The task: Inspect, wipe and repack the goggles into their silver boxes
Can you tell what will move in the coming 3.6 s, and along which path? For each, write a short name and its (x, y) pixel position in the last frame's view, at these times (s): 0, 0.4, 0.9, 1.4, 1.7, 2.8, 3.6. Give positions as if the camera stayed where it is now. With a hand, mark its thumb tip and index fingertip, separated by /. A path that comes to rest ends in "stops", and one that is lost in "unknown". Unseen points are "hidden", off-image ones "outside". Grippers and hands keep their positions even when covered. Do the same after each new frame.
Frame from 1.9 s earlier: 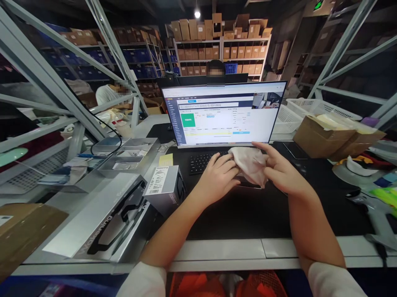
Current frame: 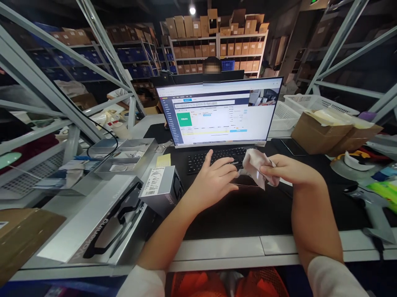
clear goggles with grey arms: (244, 173) (243, 174) (225, 155) (221, 151) (222, 153) (225, 156) (233, 150)
light grey cleaning cloth: (258, 167) (253, 167) (264, 143) (238, 173) (232, 162) (232, 166) (236, 161)
left hand: (238, 186)/(239, 176) (240, 185)/(239, 177) (224, 166)/(218, 161) (221, 160)/(213, 158) (223, 162)/(217, 159) (226, 164)/(221, 164) (232, 170)/(232, 169)
right hand: (258, 171)/(265, 186) (252, 171)/(264, 185) (264, 144)/(255, 151) (232, 159)/(231, 164) (243, 148)/(225, 150) (242, 159)/(232, 160) (240, 157)/(239, 159)

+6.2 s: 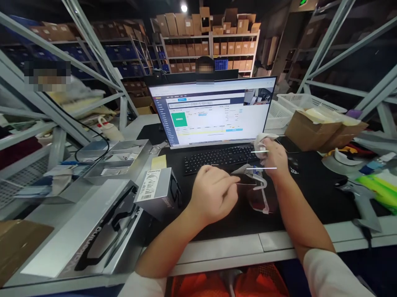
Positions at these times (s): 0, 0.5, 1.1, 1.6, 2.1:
clear goggles with grey arms: (256, 186) (255, 205) (238, 187) (236, 179) (240, 181)
light grey cleaning cloth: (263, 144) (224, 163) (260, 173) (259, 173) (267, 174)
left hand: (236, 185)/(242, 181) (236, 192)/(246, 180) (222, 179)/(227, 166) (237, 187)/(233, 159) (247, 200)/(238, 172)
right hand: (263, 138)/(260, 150) (221, 168)/(225, 178) (262, 169)/(275, 189) (257, 174)/(256, 183) (270, 174)/(268, 184)

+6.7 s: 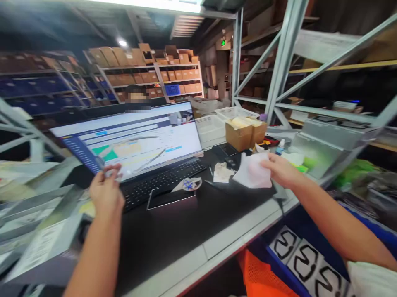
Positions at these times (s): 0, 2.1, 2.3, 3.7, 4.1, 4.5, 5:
clear goggles with grey arms: hidden (137, 177) (140, 179) (139, 171) (126, 163) (116, 163) (124, 163)
thin white translucent sheet: (253, 171) (143, 186) (149, 185) (190, 156) (192, 163) (193, 171) (195, 182)
right hand: (259, 163)/(257, 160) (166, 179)/(171, 177) (169, 178)/(178, 178) (199, 143)/(202, 149) unknown

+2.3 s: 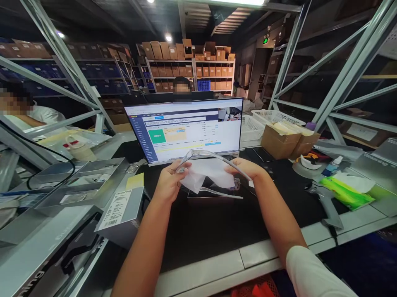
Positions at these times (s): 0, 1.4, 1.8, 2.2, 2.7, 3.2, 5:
clear goggles with grey arms: (202, 167) (202, 159) (193, 148) (187, 148) (199, 149) (184, 147) (214, 176)
thin white translucent sheet: (207, 174) (241, 154) (243, 162) (245, 170) (249, 183) (262, 150) (233, 206)
left hand: (189, 170)/(188, 164) (192, 163)/(192, 161) (186, 158)/(187, 155) (182, 159)/(183, 154) (191, 165)/(195, 162) (177, 163)/(181, 161) (207, 172)/(207, 168)
right hand: (225, 172)/(229, 174) (255, 142)/(256, 149) unknown

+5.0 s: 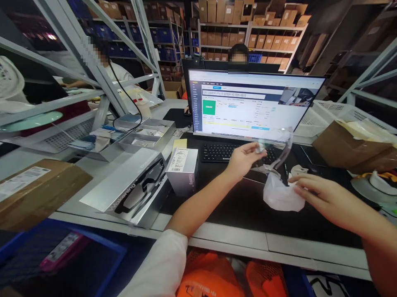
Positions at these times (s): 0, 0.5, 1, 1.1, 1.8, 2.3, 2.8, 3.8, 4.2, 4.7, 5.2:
clear goggles with grey arms: (274, 158) (256, 131) (260, 127) (263, 133) (253, 132) (268, 146) (262, 138) (268, 139) (272, 151) (271, 154) (289, 195)
thin white translucent sheet: (282, 194) (290, 180) (297, 169) (307, 187) (260, 176) (268, 174) (263, 166) (259, 162) (259, 184) (265, 162) (273, 178)
left hand: (270, 151)/(264, 148) (252, 136)/(247, 133) (255, 137)/(249, 135) (260, 140)/(255, 139) (253, 139)/(248, 142) (264, 149)/(256, 150) (263, 145)/(250, 143) (265, 148)/(253, 145) (269, 154)/(258, 148) (273, 157)/(265, 151) (279, 186)/(293, 178)

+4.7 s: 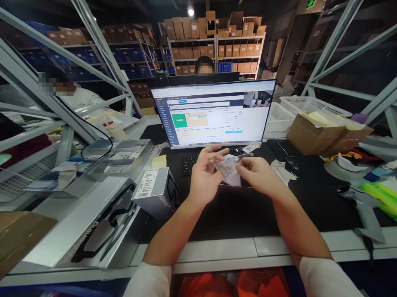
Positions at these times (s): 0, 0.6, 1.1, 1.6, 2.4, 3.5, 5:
clear goggles with grey arms: (233, 162) (254, 200) (243, 172) (241, 165) (243, 167) (229, 173) (235, 175)
thin white translucent sheet: (230, 171) (239, 185) (238, 161) (226, 152) (244, 162) (226, 181) (234, 197)
left hand: (231, 166)/(224, 161) (242, 194)/(250, 184) (237, 174)/(234, 165) (231, 167)/(232, 167) (235, 169)/(229, 164) (223, 174)/(219, 176) (234, 166)/(234, 168)
right hand: (236, 165)/(245, 175) (242, 180)/(246, 180) (249, 150)/(247, 160) unknown

